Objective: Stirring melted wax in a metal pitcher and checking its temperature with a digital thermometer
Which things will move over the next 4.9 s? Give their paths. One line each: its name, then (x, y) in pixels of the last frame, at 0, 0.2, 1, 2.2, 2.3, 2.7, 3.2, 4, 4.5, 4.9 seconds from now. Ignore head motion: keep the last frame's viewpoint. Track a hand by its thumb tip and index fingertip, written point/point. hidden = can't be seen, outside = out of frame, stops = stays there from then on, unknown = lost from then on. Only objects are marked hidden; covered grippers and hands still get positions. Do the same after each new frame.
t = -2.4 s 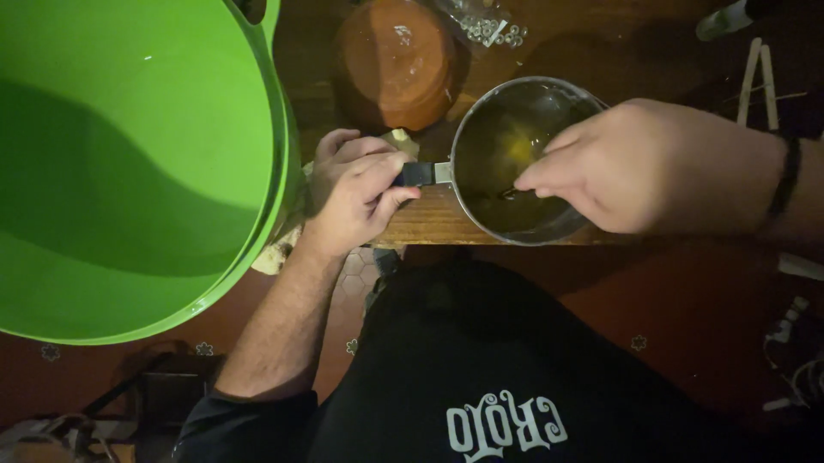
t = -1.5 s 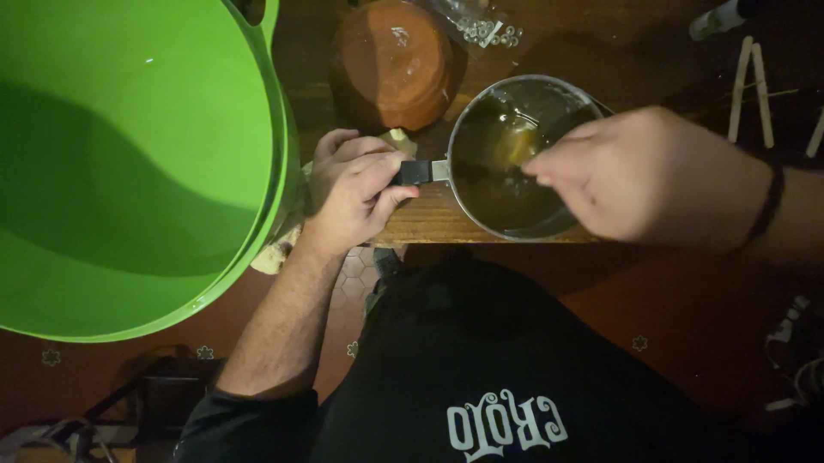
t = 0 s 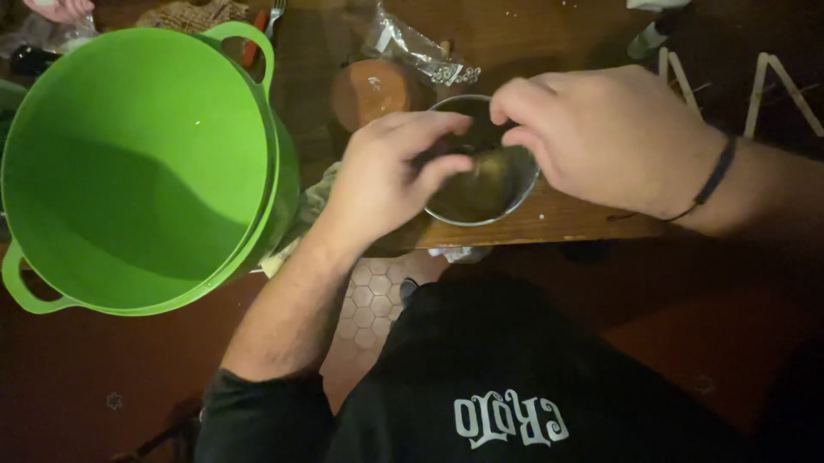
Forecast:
metal spoon with dark handle: (474, 145) (499, 128) (447, 130) (449, 122) (450, 122) (453, 120) (462, 122) (462, 121) (451, 92) (469, 107)
digital probe thermometer: hidden hidden (634, 160) (528, 161) (530, 155) (572, 157) (561, 153) (560, 158) (534, 142) (500, 133)
left hand: (473, 166)/(466, 124) (506, 153)/(500, 125) (457, 119)/(433, 122) (457, 90)/(426, 99) (457, 91)/(425, 99) (460, 91)/(425, 100) (471, 96)/(439, 100) (472, 93)/(429, 103) (462, 100)/(438, 108) (461, 116)/(465, 100)
right hand: (514, 135)/(511, 117) (503, 147)/(512, 108) (660, 178)/(671, 164) (628, 180)/(586, 152) (632, 179)/(585, 144) (618, 156)/(666, 180) (606, 145)/(644, 180) (654, 165)/(600, 145) (617, 148)/(556, 123) (572, 140)/(583, 136)

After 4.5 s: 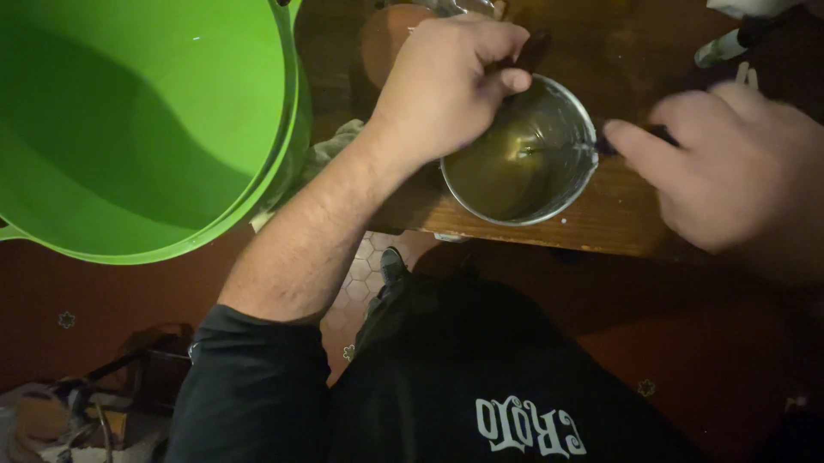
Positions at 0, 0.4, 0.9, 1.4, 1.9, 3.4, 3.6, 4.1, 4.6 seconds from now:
metal spoon with dark handle: (515, 64) (527, 86) (518, 84) (520, 86) (512, 80) (554, 133) (562, 144) (546, 131) (543, 184)
digital probe thermometer: (605, 145) (582, 129) (586, 122) (574, 121) (600, 110) (546, 93) stops
left hand: (524, 77)/(497, 81) (515, 95)/(525, 77) (511, 100)/(512, 81) (515, 100)/(513, 87) (508, 102)/(506, 90) (537, 139)/(530, 148) (552, 144)/(531, 142) (423, 177)/(420, 150) (419, 204)/(399, 158)
right hand: (674, 166)/(616, 124) (632, 148)/(646, 147) (643, 126)/(623, 113) (640, 147)/(629, 141) (638, 97)/(636, 92) (604, 101)/(574, 89) (553, 156)/(569, 115) (556, 136)/(559, 127) (555, 196)/(562, 175)

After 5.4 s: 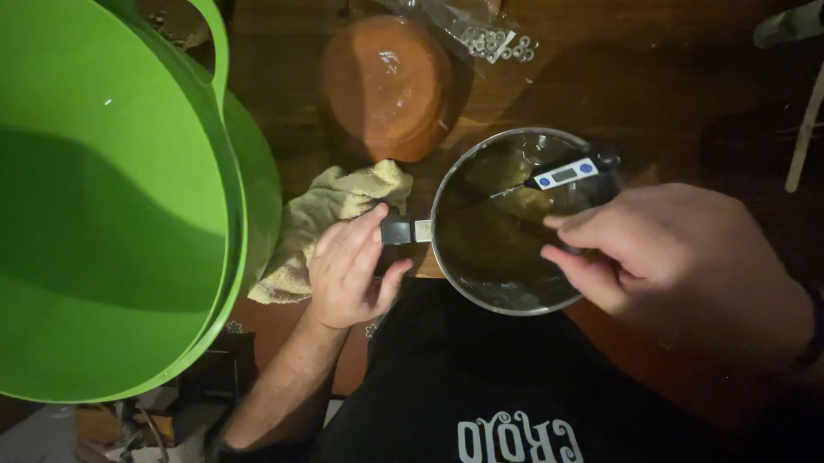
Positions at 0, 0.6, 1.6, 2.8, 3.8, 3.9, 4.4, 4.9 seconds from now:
metal spoon with dark handle: (560, 242) (537, 201) (525, 260) (533, 240) (547, 204) (524, 200) (543, 225) (523, 199)
left hand: (409, 260)/(383, 233) (407, 262)/(383, 232) (402, 262)/(384, 232) (392, 265)/(386, 234) (394, 263)/(388, 231) (395, 263)/(387, 231) (395, 263)/(384, 230) (413, 262)/(392, 184)
right hand: (557, 252)/(557, 237) (583, 204)/(556, 216) (590, 245)/(600, 286) (587, 306)/(533, 275) (619, 237)/(576, 217) (569, 241)/(545, 209) (562, 224)/(559, 222) (560, 206)/(571, 206)

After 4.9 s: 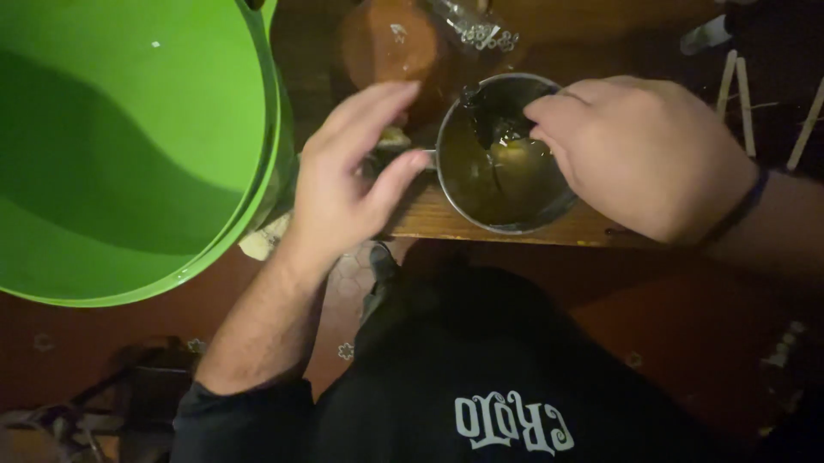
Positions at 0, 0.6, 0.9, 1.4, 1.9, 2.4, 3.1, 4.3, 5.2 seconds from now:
metal spoon with dark handle: (515, 131) (528, 126) (533, 151) hidden hidden hidden hidden (578, 160) (561, 176)
digital probe thermometer: (482, 126) (503, 131) (506, 133) (501, 128) (499, 127) (500, 130) (500, 132) (533, 109) (484, 84)
left hand: (429, 156)/(414, 90) (493, 119)/(508, 92) (505, 117)/(498, 103) (499, 109)/(493, 93) (498, 111)/(495, 92) (500, 113)/(496, 95) (504, 111)/(497, 97) (537, 101)/(537, 70) (464, 58)/(482, 16)
right hand: (546, 135)/(554, 136) (540, 150)/(579, 147) (548, 152)/(566, 168) (537, 170)/(531, 169) (528, 156)/(505, 127) (521, 159)/(506, 127) (521, 161)/(507, 128) (613, 159)/(612, 147) (581, 177)/(567, 163)

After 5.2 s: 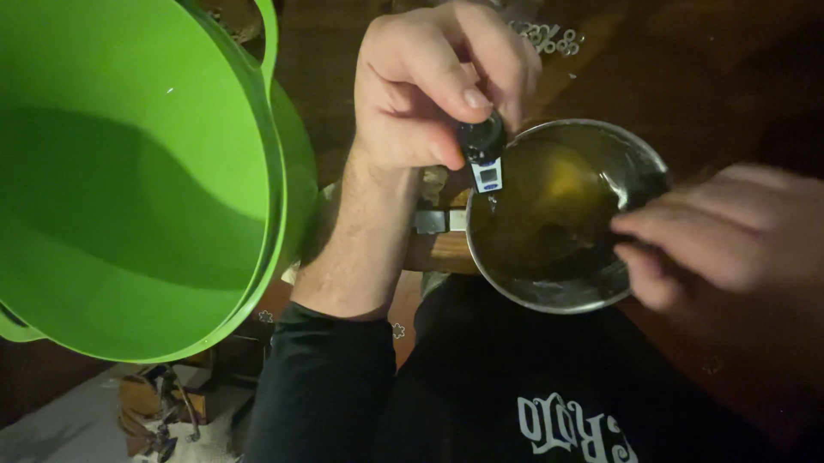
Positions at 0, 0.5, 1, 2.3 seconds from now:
metal spoon with dark handle: (605, 238) (577, 207) (556, 255) (567, 220)
digital probe thermometer: (488, 176) (485, 191) (467, 188) (457, 165)
left hand: (454, 160)/(473, 115) (452, 162)/(476, 117) (422, 150)/(441, 106) (427, 115)/(450, 79)
right hand: (631, 243)/(615, 222) (591, 212)/(592, 210) (564, 265)/(550, 246) (566, 213)/(603, 230)

